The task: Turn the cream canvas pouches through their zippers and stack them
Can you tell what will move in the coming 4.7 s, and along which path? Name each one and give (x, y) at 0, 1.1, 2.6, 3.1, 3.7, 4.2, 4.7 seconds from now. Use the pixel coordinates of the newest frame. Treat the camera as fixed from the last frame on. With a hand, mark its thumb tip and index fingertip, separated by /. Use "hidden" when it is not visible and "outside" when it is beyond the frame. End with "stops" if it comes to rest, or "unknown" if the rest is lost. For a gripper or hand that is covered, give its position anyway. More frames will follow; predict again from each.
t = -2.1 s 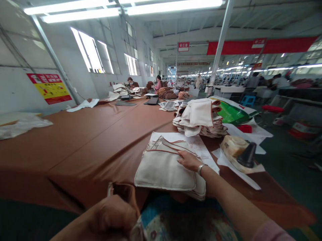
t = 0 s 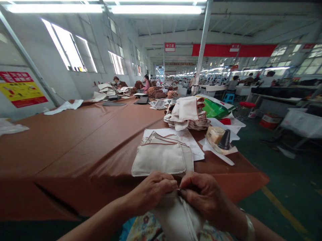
cream canvas pouch with brown trim: (177, 218) (193, 226) (196, 215) (192, 188) (179, 203) (182, 213) (184, 211)
left hand: (177, 183)/(175, 199) (191, 205)/(187, 213) (184, 201)/(179, 205) unknown
right hand: (182, 194)/(181, 196) (201, 203)/(199, 210) (209, 184)/(209, 200) (203, 184)/(204, 185) (185, 196)/(186, 196) (191, 193)/(193, 193) (188, 180)/(189, 192)

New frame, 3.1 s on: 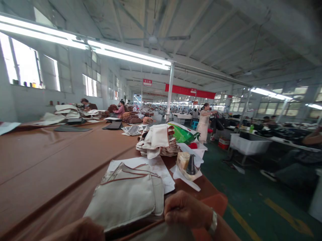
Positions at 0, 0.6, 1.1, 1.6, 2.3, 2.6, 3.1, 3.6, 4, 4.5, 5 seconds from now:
cream canvas pouch with brown trim: (151, 234) outside outside outside outside outside outside outside outside outside (148, 130)
right hand: (162, 224)/(166, 225) outside (146, 238)/(150, 239) (149, 223)/outside outside outside (151, 237)/outside outside outside outside (152, 150)/(152, 150)

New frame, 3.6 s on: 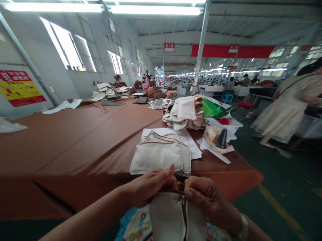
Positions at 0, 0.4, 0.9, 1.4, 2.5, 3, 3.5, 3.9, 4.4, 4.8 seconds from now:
cream canvas pouch with brown trim: (177, 218) (177, 217) (144, 191) (173, 100) (171, 108) stops
cream canvas pouch with brown trim: (156, 157) (156, 157) (156, 157) (156, 157) hidden (169, 169) (164, 183) (163, 194) (176, 219) (178, 220)
left hand: (177, 165)/(176, 193) (184, 192)/(165, 200) unknown
right hand: (186, 191)/(191, 203) (182, 191)/(182, 201) (143, 187)/(146, 188) (180, 119)/(180, 119) (177, 139)/(176, 134) (183, 168)/(170, 157) (178, 175)/(176, 175) (174, 185)/(173, 188) (180, 187)/(183, 200) (179, 192)/(181, 194)

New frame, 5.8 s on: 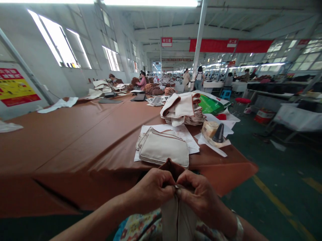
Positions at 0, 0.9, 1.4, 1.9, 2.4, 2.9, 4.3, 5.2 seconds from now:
cream canvas pouch with brown trim: (178, 216) (175, 224) (178, 229) (177, 219) (153, 194) hidden (169, 204) (174, 211)
left hand: (174, 191)/(174, 196) (180, 201)/(172, 209) (182, 203)/(172, 210) (166, 192)/(157, 196) (155, 197)/(139, 194) unknown
right hand: (177, 190)/(179, 192) (190, 202)/(183, 186) (185, 202)/(191, 215) (188, 188)/(196, 200) (172, 193)/(188, 192) (154, 215)/(163, 202) (170, 176)/(172, 183) (175, 183)/(177, 186)

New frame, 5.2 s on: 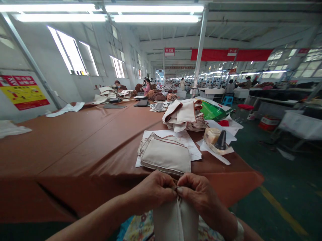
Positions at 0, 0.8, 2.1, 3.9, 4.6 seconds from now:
cream canvas pouch with brown trim: (176, 220) (172, 230) (178, 223) (177, 105) (177, 105)
left hand: (180, 196)/(175, 201) (178, 202)/(173, 211) (169, 200)/(172, 202) (153, 169)/(158, 167) (168, 149)/(169, 151)
right hand: (177, 190)/(179, 193) (193, 198)/(183, 196) (183, 200)/(185, 207) (177, 147)/(178, 147) (183, 141)/(178, 141)

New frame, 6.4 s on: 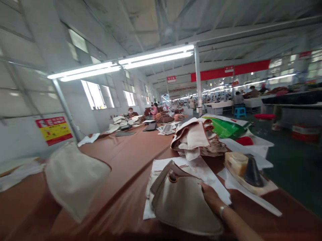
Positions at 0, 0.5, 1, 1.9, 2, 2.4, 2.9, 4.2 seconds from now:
cream canvas pouch with brown trim: (184, 203) (182, 212) stops
right hand: (194, 187)/(194, 188) (204, 187)/(197, 174) unknown

